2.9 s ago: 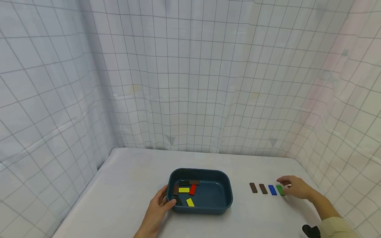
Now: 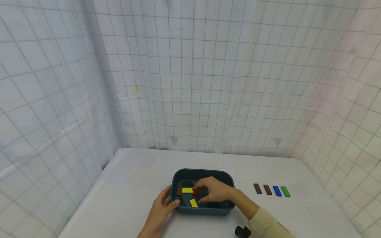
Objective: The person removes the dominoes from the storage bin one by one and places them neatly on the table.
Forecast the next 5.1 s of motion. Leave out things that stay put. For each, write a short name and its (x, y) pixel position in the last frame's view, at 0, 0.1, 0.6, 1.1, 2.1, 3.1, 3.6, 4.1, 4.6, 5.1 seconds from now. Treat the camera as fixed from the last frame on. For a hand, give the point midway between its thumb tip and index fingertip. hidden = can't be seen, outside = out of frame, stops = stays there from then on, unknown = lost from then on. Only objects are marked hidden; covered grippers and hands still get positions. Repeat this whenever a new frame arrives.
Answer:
yellow domino: (193, 203) (193, 203) (194, 202) (197, 197) (215, 188) (237, 187) (248, 191) (257, 197) (260, 204) (261, 206)
right hand: (189, 196) (188, 199) (187, 203) (190, 198) (208, 188) (229, 187) (240, 192) (248, 198) (253, 205) (253, 208)

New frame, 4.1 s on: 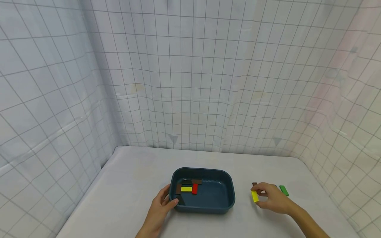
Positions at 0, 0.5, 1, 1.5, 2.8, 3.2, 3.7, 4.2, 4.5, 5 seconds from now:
yellow domino: (255, 196) (258, 203) stops
right hand: (247, 196) (251, 203) (251, 206) (247, 198) (208, 184) (197, 185) (191, 187) (189, 188) stops

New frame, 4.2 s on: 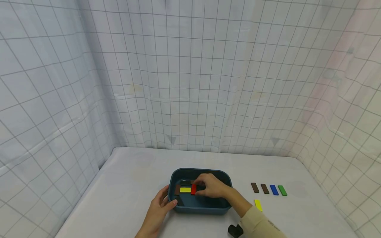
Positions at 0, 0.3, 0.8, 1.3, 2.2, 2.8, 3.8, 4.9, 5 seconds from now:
red domino: (193, 190) (194, 190) (196, 192) (201, 189) (215, 183) (233, 184) (252, 191) (270, 204) (270, 204)
right hand: (188, 189) (187, 190) (189, 191) (195, 189) (209, 184) (227, 185) (246, 192) (262, 205) (262, 205)

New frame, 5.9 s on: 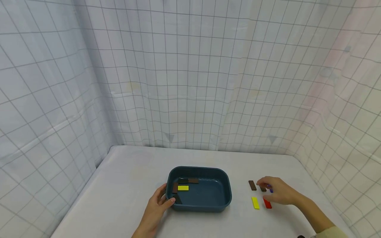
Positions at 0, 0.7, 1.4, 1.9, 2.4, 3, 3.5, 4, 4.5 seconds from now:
brown domino: (193, 180) (193, 180) (193, 180) (193, 180) (193, 180) (194, 183) (195, 186) (199, 186) (207, 182)
right hand: (254, 190) (230, 180) (201, 178) (190, 179) (186, 181) (186, 185) (187, 187) (191, 185) (200, 182)

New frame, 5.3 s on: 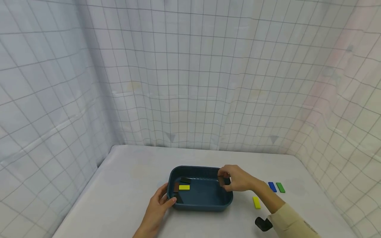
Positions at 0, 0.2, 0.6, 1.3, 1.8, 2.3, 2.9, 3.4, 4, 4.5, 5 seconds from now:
brown domino: (221, 181) (224, 181) (230, 181) (246, 185) (252, 188) (264, 192) (275, 199) (277, 202) stops
right hand: (214, 181) (216, 181) (222, 182) (239, 185) (245, 187) (256, 192) (268, 200) (270, 203) (268, 195) (248, 182) (221, 175)

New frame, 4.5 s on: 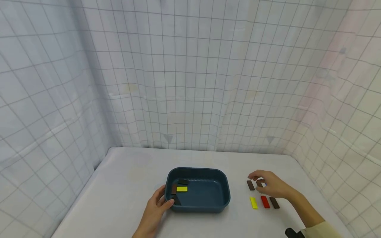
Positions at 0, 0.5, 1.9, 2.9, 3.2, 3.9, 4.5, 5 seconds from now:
yellow domino: (182, 189) (182, 189) (182, 189) (186, 190) (187, 189) (195, 184) (204, 182) (211, 181)
right hand: (245, 183) (218, 176) (177, 186) (179, 190) (180, 188) (189, 185) (197, 183) (205, 181)

